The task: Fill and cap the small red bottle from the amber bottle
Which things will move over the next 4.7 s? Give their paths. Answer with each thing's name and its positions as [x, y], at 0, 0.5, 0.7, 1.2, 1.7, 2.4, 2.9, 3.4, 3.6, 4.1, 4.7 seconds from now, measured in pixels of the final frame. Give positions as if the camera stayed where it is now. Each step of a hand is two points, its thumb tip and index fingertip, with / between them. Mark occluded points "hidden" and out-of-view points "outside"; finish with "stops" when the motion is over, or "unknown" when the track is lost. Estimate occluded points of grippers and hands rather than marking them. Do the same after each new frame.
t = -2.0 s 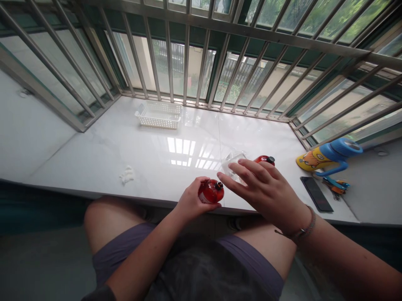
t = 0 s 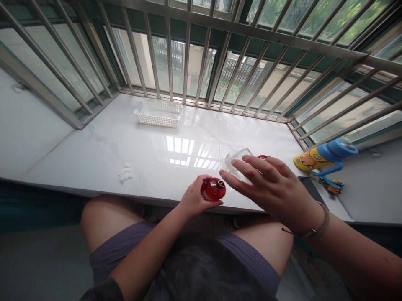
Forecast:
red bottle with white label: [213, 190] [215, 188] [215, 188] [215, 188] [214, 190] [155, 173] [158, 167] stops
clear square glass bottle: [239, 165] [240, 164] [240, 164] [240, 164] [237, 176] [253, 198] [250, 193] stops
crumpled white tissue: [126, 174] [126, 174] [126, 174] [126, 174] [126, 174] [126, 174] [126, 174] [128, 174] [126, 173] [173, 193] [206, 193]
left hand: [222, 204]/[211, 179] [225, 203]/[213, 178] [225, 203]/[213, 178] [224, 203]/[213, 178] [222, 205]/[211, 179] [167, 181]/[150, 165] [169, 172]/[150, 159] [136, 179]/[130, 170] [126, 176]/[126, 173] [168, 203]/[174, 198] [205, 199]/[210, 199]
right hand: [241, 183]/[223, 176] [245, 181]/[224, 176] [243, 181]/[224, 176] [243, 181]/[224, 176] [240, 180]/[228, 168] [247, 199]/[260, 187] [268, 195]/[270, 185] [286, 191]/[281, 186] [280, 187]/[277, 184] [273, 186]/[273, 186] [269, 186]/[269, 186]

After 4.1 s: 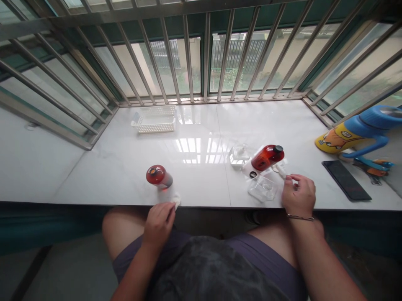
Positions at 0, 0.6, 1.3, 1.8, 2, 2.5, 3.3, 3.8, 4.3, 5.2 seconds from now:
crumpled white tissue: [175, 201] [209, 197] [201, 169] [197, 167] [204, 166] [226, 166] [232, 213] [250, 202] [169, 197] [123, 190]
left hand: [173, 210]/[177, 206] [209, 203]/[215, 202] [201, 175]/[204, 173] [191, 170]/[197, 165] [199, 168]/[205, 164] [218, 168]/[225, 168] [222, 212]/[232, 215] [240, 203]/[251, 206] [164, 204]/[167, 201] [164, 179]/[148, 166]

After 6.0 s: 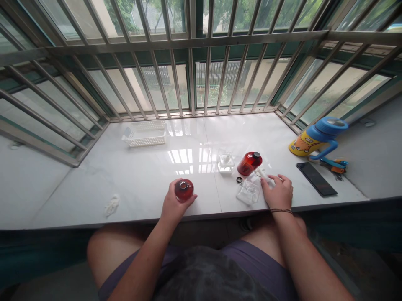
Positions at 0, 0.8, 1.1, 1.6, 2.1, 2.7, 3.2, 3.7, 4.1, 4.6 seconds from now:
clear square glass bottle: [248, 193] [248, 193] [248, 193] [248, 193] [244, 197] [224, 202] [221, 203] stops
white spray pump with tube: [262, 176] [282, 197] [272, 190] [258, 185] [249, 194] [224, 200] [221, 199] stops
left hand: [194, 195]/[181, 181] [195, 195]/[181, 181] [195, 194]/[181, 181] [195, 195]/[181, 181] [195, 194]/[179, 181] [192, 217]/[193, 208] [222, 211]/[218, 188] [225, 212]/[217, 187] [224, 212]/[217, 187] [221, 210]/[217, 188]
right hand: [263, 179]/[268, 177] [279, 201]/[281, 196] [271, 195]/[274, 190] [254, 189]/[255, 180] [240, 202]/[254, 179] [223, 212]/[228, 184] [226, 208]/[230, 185] [233, 212]/[234, 192] [231, 211]/[234, 192] [220, 203]/[228, 192]

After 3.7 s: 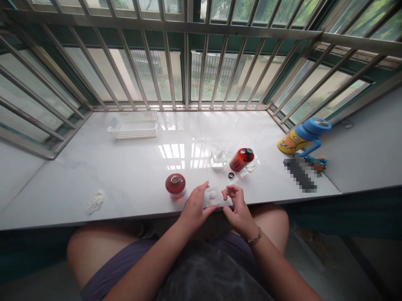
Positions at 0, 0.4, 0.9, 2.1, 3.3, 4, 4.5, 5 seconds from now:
red bottle with white label: [176, 186] [176, 186] [176, 186] [176, 186] [192, 187] stops
clear square glass bottle: [214, 198] [214, 198] [212, 198] [219, 172] stops
small black screw cap: [231, 176] [231, 176] [231, 176] [231, 176] [203, 181] [190, 183] stops
left hand: [216, 207]/[209, 183] [216, 207]/[209, 182] [213, 205]/[210, 183] [174, 217]/[175, 207] [199, 191]/[188, 173] stops
right hand: [224, 207]/[226, 187] [222, 205]/[226, 187] [212, 198]/[221, 188] [234, 173]/[235, 171] [206, 187]/[205, 177] [191, 187]/[191, 176] [192, 194]/[198, 175] [196, 194]/[200, 179]

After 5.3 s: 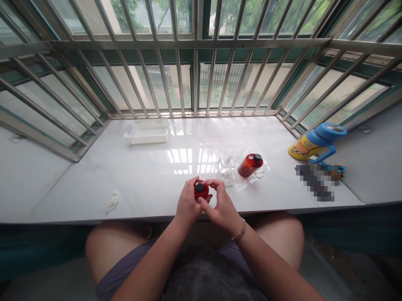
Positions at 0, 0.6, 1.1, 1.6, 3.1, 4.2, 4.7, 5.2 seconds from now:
red bottle with white label: [201, 191] [201, 192] [202, 192] [202, 194] [253, 176] [255, 174] [255, 174] [251, 177]
red bottle with black cap: [249, 166] [249, 166] [249, 166] [249, 166] [249, 166] [205, 159] [190, 173] [190, 173]
clear square glass bottle: [225, 162] [225, 162] [225, 162] [225, 162] [226, 160] [151, 172] [153, 174] [155, 175]
small black screw cap: [200, 187] [199, 187] [201, 189] [201, 189] [262, 169] stops
left hand: [208, 195]/[198, 178] [205, 193]/[198, 178] [207, 195]/[198, 179] [206, 196]/[198, 180] [232, 158]/[230, 154] [148, 163]/[145, 164] [172, 164]/[170, 156] [234, 174]/[231, 169]
right hand: [203, 199]/[206, 184] [201, 191]/[204, 182] [200, 192]/[206, 184] [200, 193]/[207, 182] [257, 170]/[263, 163] [213, 155]/[207, 147] [202, 168]/[197, 165] [256, 171]/[254, 171]

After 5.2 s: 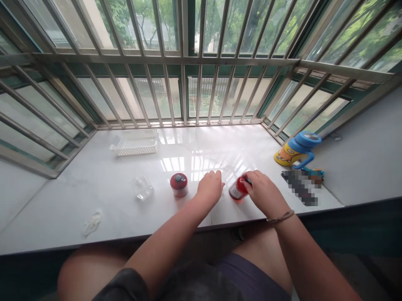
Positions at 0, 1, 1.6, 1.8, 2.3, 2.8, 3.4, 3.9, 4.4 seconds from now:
red bottle with white label: [239, 187] [231, 158] stops
red bottle with black cap: [180, 185] [180, 185] [179, 186] [176, 187] [180, 195] [178, 196] [190, 206] stops
clear square glass bottle: [218, 180] [208, 159] stops
small black screw cap: [247, 179] [236, 150] stops
left hand: [223, 184]/[221, 179] [208, 226]/[210, 229] [167, 226]/[166, 215] [182, 213]/[170, 194] [182, 195]/[178, 183] [183, 200]/[181, 190] [194, 212]/[185, 197] stops
right hand: [244, 181]/[242, 181] [244, 153]/[242, 150] [180, 187]/[179, 180] [171, 183]/[174, 183] [178, 191]/[175, 189] [175, 198]/[165, 190] [186, 213]/[180, 202] [186, 210]/[179, 208] [187, 207]/[179, 209]

